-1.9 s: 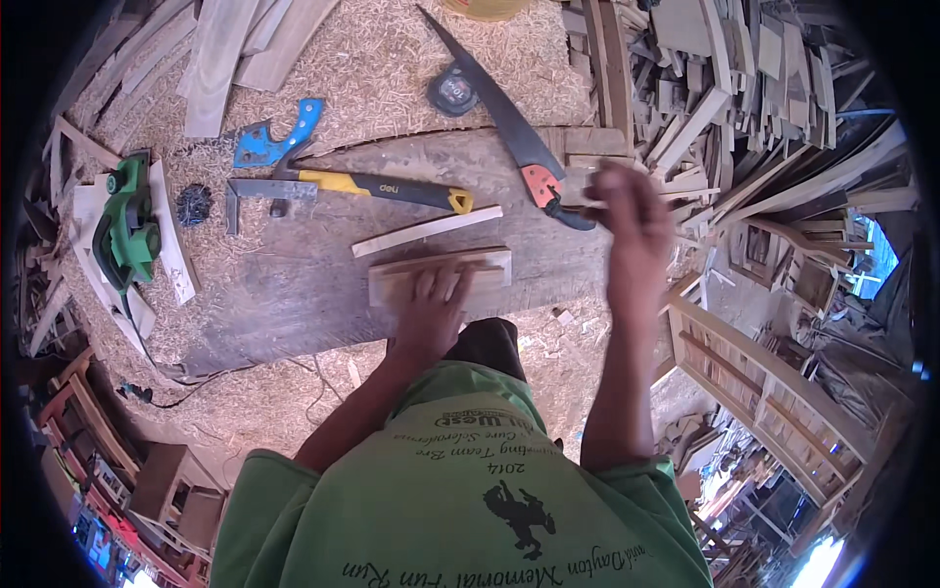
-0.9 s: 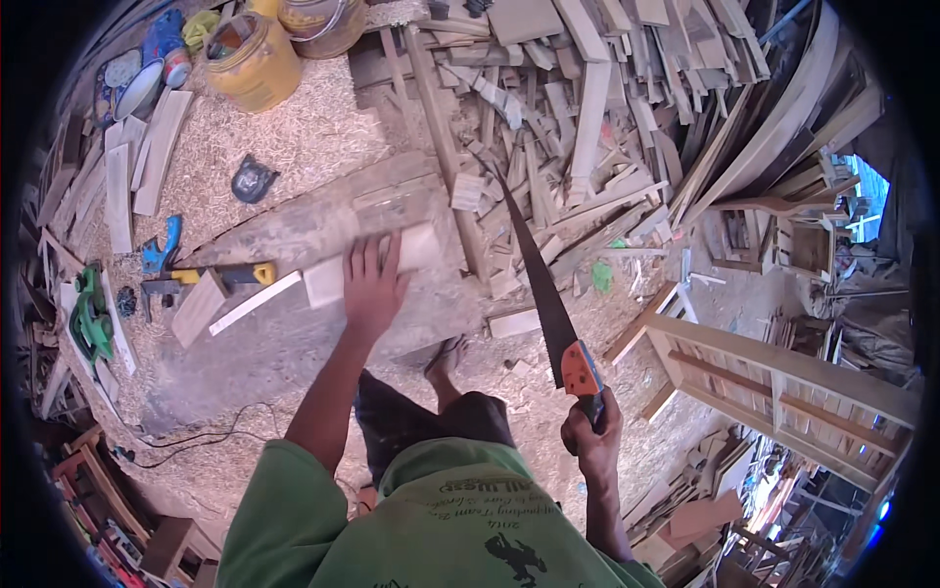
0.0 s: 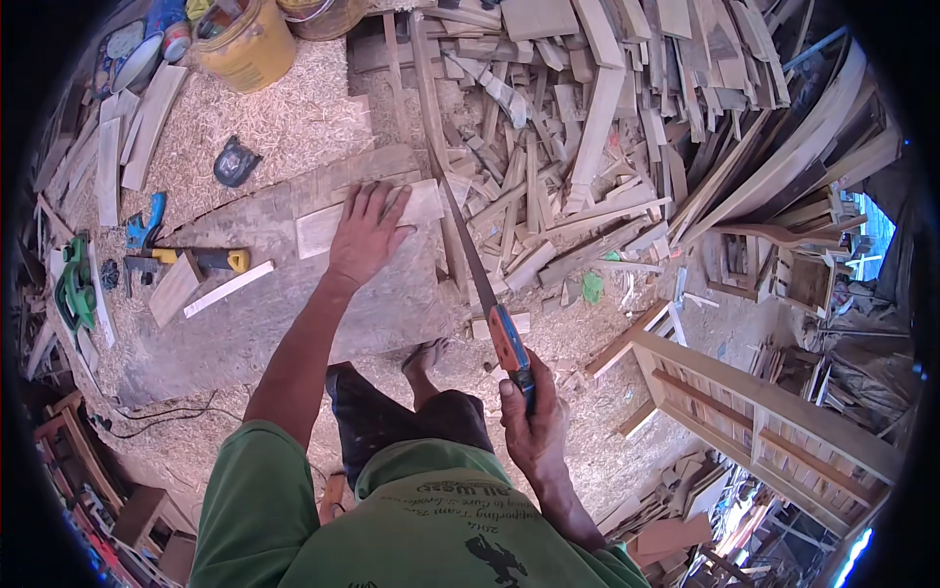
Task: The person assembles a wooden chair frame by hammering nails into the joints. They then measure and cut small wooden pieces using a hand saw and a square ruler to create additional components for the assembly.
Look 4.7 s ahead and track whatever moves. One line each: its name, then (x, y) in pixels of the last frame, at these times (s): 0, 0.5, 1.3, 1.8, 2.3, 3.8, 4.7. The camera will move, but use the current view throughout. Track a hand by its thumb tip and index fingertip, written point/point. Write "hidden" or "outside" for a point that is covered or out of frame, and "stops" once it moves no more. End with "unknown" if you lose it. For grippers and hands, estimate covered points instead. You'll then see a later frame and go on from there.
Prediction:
hand saw with orange and black handle: (482, 287) (474, 259) (471, 238) (454, 195) (448, 182) (455, 207) (471, 294)
left hand: (409, 229)/(408, 187) (424, 182)/(393, 167) (426, 184)/(389, 170) (429, 186)/(394, 170) (430, 185)/(395, 170) (421, 229)/(392, 167) (418, 229)/(387, 171)
right hand: (505, 383)/(522, 349) (499, 357)/(514, 324) (513, 342)/(517, 322) (487, 276)/(491, 270) (476, 244)/(480, 248) (482, 274)/(487, 275) (505, 376)/(507, 373)

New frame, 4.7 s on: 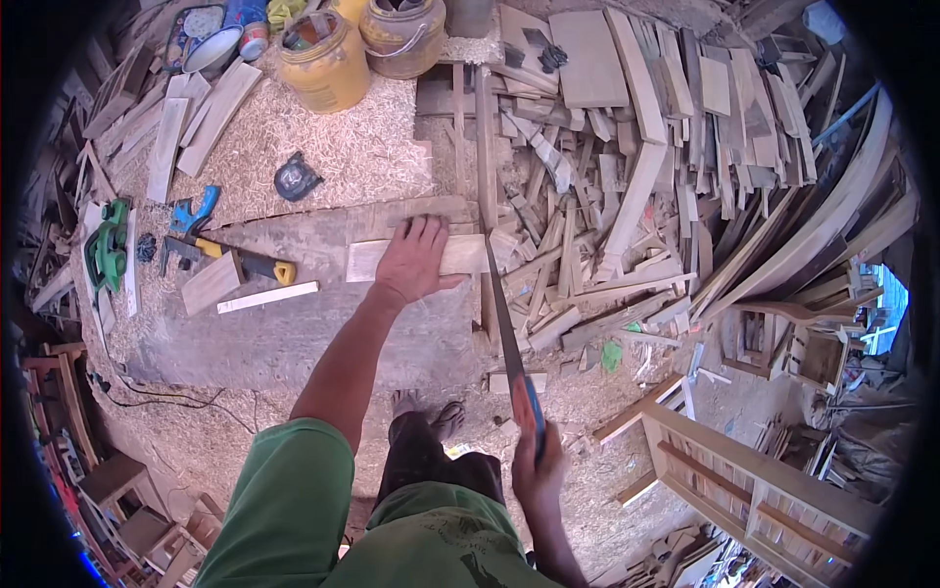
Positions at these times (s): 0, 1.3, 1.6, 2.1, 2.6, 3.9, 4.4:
hand saw with orange and black handle: (510, 347) (495, 268) (501, 293) (499, 289) (499, 292) (496, 371) (495, 370)
right hand: (527, 426)/(528, 425) (503, 344)/(511, 339) (507, 371)/(513, 361) (503, 372)/(509, 361) (500, 374)/(510, 361) (496, 459)/(508, 440) (495, 459)/(507, 441)

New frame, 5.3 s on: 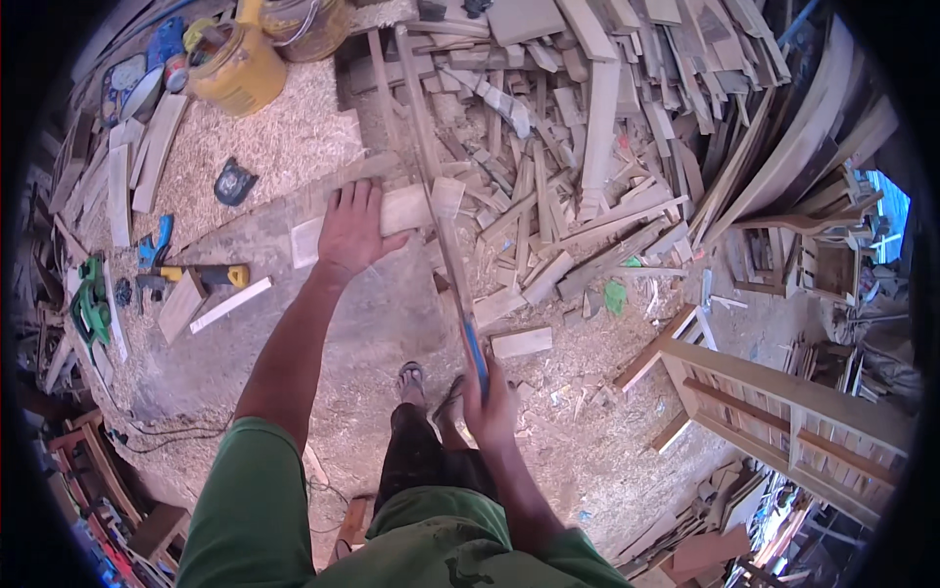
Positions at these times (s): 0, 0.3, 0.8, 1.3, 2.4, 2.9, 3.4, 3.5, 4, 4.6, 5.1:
hand saw with orange and black handle: (455, 282) (442, 232) (439, 239) (442, 225) (431, 182) (441, 187) (439, 182) (431, 190) (438, 207) (444, 289) (440, 269)
left hand: (407, 235)/(377, 178) (412, 236)/(385, 179) (410, 232)/(385, 176) (411, 235)/(384, 180) (417, 234)/(384, 180) (426, 233)/(391, 180) (422, 237)/(392, 178) (409, 251)/(381, 191) (407, 245)/(380, 187) (400, 237)/(372, 182) (396, 238)/(368, 182)
right hand: (467, 372)/(481, 349) (454, 321)/(470, 299) (448, 326)/(463, 306) (451, 303)/(466, 291) (455, 253)/(465, 249) (459, 237)/(472, 260) (446, 249)/(462, 254) (449, 287)/(464, 286) (447, 289)/(463, 278) (462, 383)/(479, 363) (455, 364)/(473, 349)

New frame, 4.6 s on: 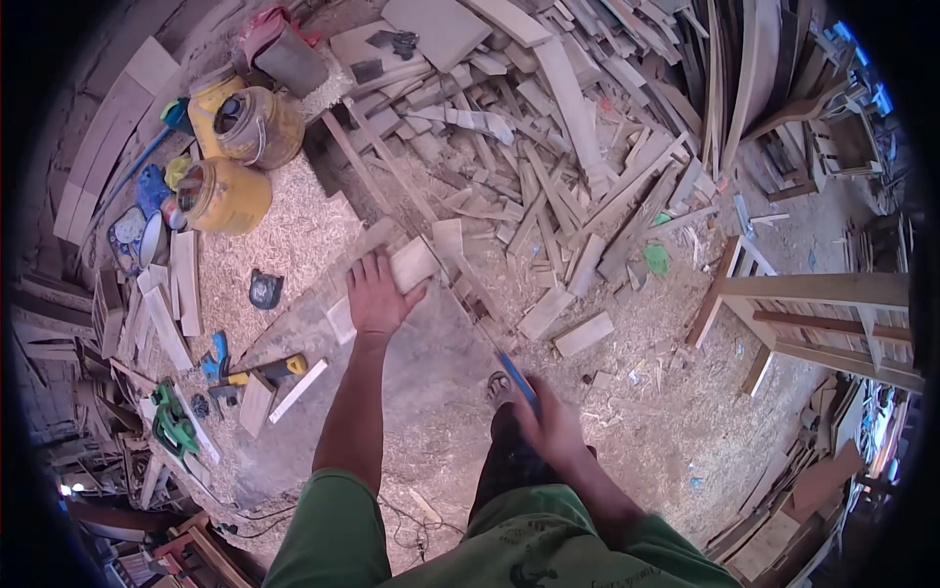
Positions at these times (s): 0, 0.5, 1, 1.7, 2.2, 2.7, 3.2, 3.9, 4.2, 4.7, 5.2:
hand saw with orange and black handle: (473, 320) (459, 305) (449, 288) (475, 335) (476, 328) (462, 316) (459, 306) (456, 280) (466, 303) (458, 292) (454, 311)
longer wooden block: (383, 290) (379, 290) (377, 291) (370, 291) (366, 287) (368, 287) (373, 282) (386, 279) (379, 281) (376, 291) (359, 383)
left hand: (423, 286)/(380, 248) (421, 288)/(377, 249) (430, 284)/(384, 246) (436, 285)/(386, 246) (437, 291)/(387, 247) (441, 291)/(390, 252) (440, 296)/(391, 250) (434, 299)/(390, 254) (427, 293)/(383, 250) (432, 300)/(390, 255) (402, 346)/(362, 347)
right hand: (514, 399)/(526, 377) (500, 385)/(515, 366) (491, 356)/(508, 345) (547, 418)/(557, 409) (549, 412)/(562, 400) (548, 416)/(559, 404) (532, 407)/(547, 404) (499, 370)/(512, 356) (523, 413)/(535, 389) (505, 356)/(516, 349) (515, 371)/(511, 328)

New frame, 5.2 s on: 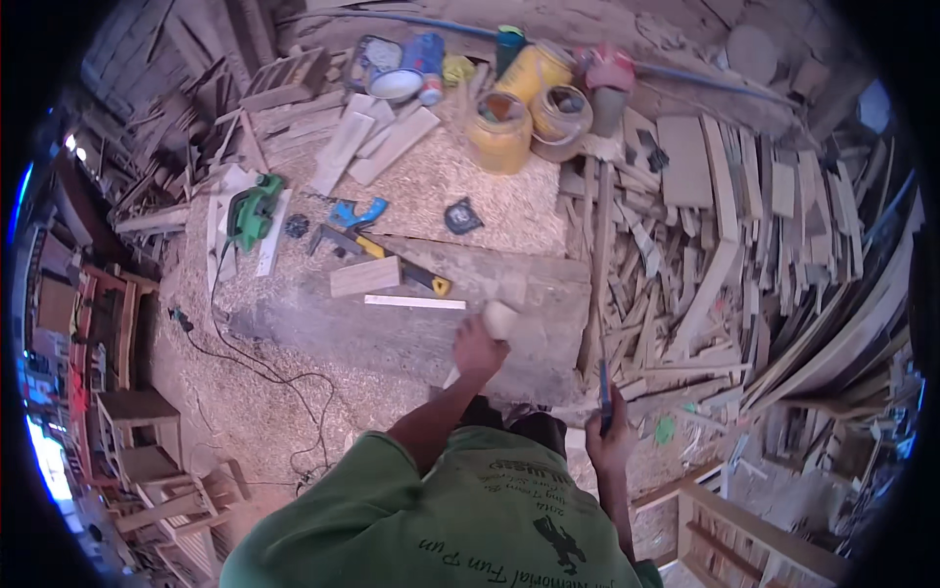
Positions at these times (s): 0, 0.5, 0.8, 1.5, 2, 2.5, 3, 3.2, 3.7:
hand saw with orange and black handle: (602, 353) (546, 298) (526, 300) stops
short wooden block: (364, 276) (364, 276) (364, 276) (385, 335) (392, 339) (397, 341) stops
longer wooden block: (482, 341) (420, 340) (407, 343) (412, 329) (416, 332) (420, 334) stops
left hand: (507, 342)/(478, 317) (404, 331)/(418, 347) (337, 298)/(337, 304) (361, 336)/(357, 337) (368, 343)/(367, 333) (370, 341)/(372, 337) (372, 342)/(378, 337) (377, 340)/(380, 334) (374, 342)/(376, 343)
right hand: (598, 410)/(615, 386) (533, 377)/(541, 351) (437, 325)/(448, 313) (445, 339)/(443, 342) (437, 346)/(442, 332) (441, 348)/(450, 329) stops

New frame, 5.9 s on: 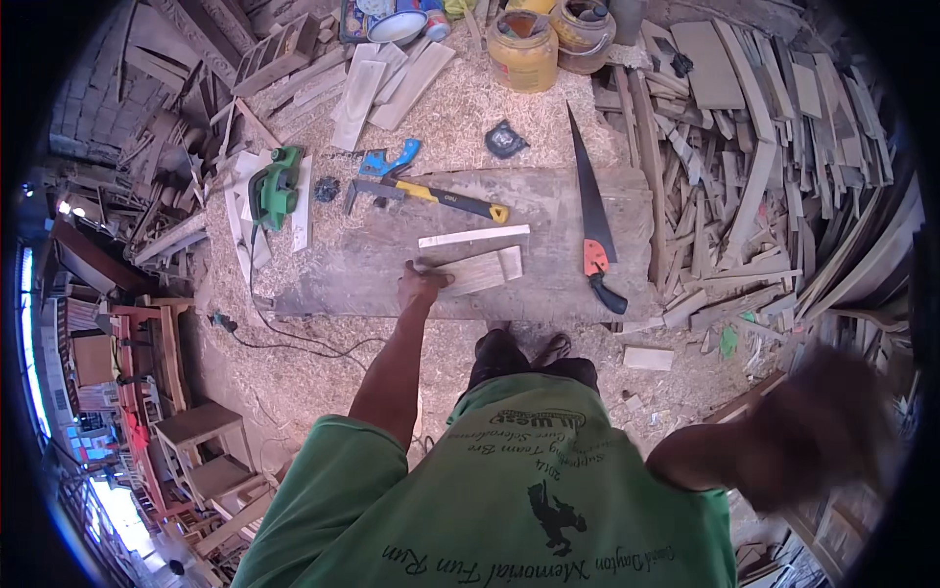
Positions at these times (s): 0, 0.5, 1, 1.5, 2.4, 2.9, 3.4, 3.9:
short wooden block: (466, 275) (464, 277) (471, 278) (366, 270) (348, 269) stops
metal try square: (373, 190) (373, 190) (373, 190) (373, 190) (479, 275) (499, 280) stops
yellow pencil: hidden (517, 278) (517, 292) (547, 398) (577, 416) (575, 392) (527, 287) (523, 316)
left hand: (447, 282)/(406, 263) (451, 282)/(422, 263) (457, 289)/(435, 256) (365, 255)/(357, 229) (454, 263)/(459, 241) (485, 260)/(477, 240) stops

